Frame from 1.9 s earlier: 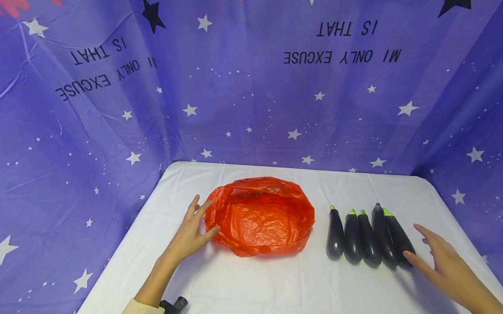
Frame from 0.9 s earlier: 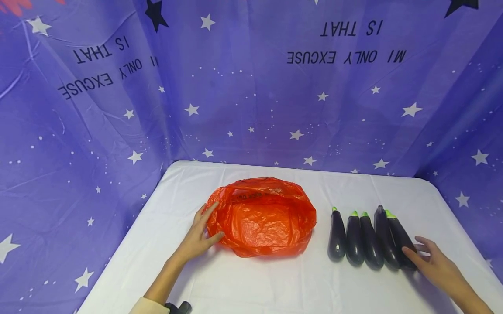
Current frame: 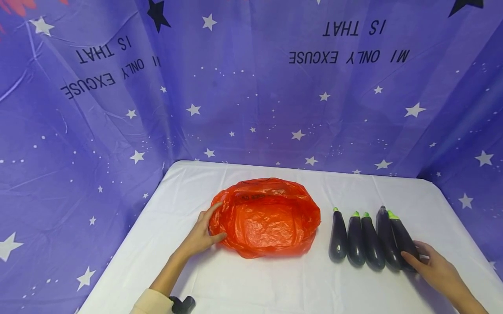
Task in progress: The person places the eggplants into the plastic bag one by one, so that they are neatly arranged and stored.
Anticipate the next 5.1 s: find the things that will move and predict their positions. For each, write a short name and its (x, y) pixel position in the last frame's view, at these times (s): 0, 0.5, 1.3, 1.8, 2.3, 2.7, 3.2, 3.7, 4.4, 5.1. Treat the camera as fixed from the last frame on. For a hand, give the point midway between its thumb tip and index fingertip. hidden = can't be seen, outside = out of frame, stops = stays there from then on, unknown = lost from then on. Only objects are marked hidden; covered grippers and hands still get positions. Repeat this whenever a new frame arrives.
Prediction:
dark purple eggplant with green stem: (403, 242) (404, 242) (406, 233) (393, 226) (372, 214) (359, 208) (343, 205) (322, 203) (290, 206) (263, 218)
right hand: (408, 248) (411, 248) (413, 241) (398, 235) (378, 222) (363, 215) (347, 211) (325, 209) (292, 212) (264, 225)

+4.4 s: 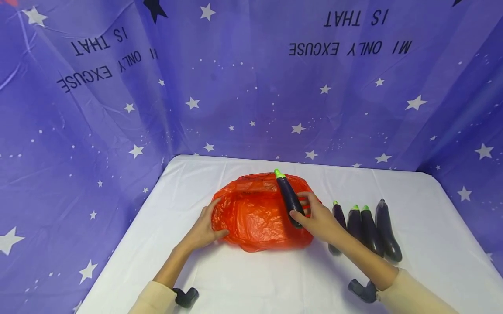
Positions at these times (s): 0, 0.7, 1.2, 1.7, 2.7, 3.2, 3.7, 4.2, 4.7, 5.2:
dark purple eggplant with green stem: (291, 200) (263, 212) (253, 215) (249, 216) (244, 218) stops
right hand: (292, 206) (265, 219) (253, 219) (248, 221) (242, 222) (240, 222) (239, 221) (244, 218) (251, 218) (254, 218)

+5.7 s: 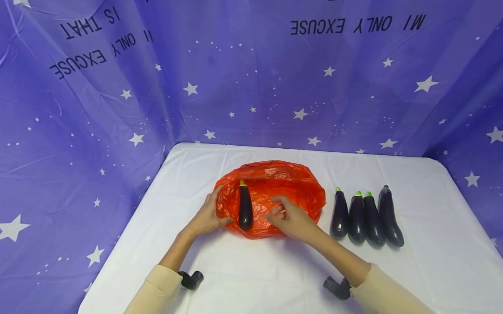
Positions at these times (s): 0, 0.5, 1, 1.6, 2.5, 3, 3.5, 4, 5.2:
right hand: (267, 212) (311, 222) (388, 216) (400, 220) (392, 222) (391, 222) (392, 221) stops

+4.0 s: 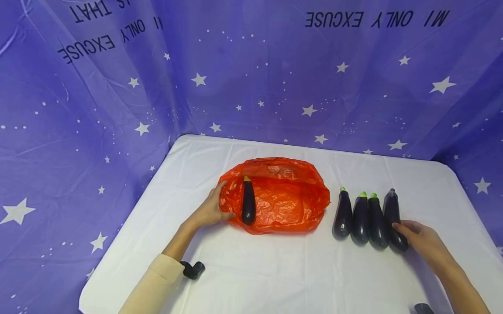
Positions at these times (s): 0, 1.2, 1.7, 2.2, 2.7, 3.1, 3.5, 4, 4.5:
long curved eggplant with gray stem: (392, 219) (395, 218) (399, 211) (373, 191) (336, 188) (307, 191) (285, 197) (266, 198) (259, 198)
right hand: (398, 225) (402, 223) (406, 217) (379, 197) (343, 193) (313, 197) (288, 204) (268, 203) (260, 204)

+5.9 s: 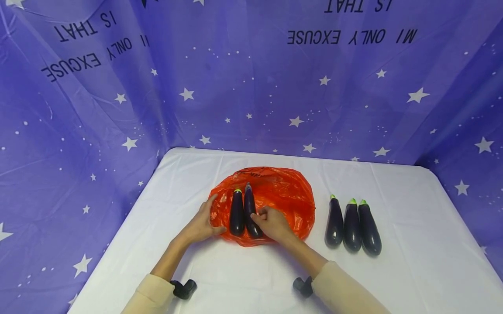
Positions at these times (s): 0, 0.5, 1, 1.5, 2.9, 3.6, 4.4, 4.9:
dark purple eggplant with green stem: (369, 229) (369, 229) (369, 229) (369, 229) (363, 224) (362, 214) (350, 208) (322, 204)
right hand: (253, 217) (270, 219) (338, 223) (389, 231) (375, 233) (374, 225) (361, 218) (332, 212)

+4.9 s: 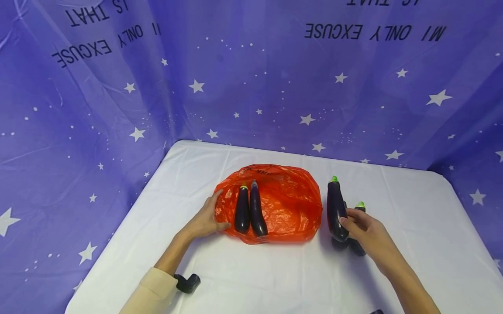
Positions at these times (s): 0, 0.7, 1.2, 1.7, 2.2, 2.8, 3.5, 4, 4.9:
dark purple eggplant with green stem: (336, 209) (283, 207) (269, 209) stops
right hand: (341, 215) (286, 216) (272, 217) (268, 216) (266, 217) (269, 217) (322, 213) (367, 225) (363, 229)

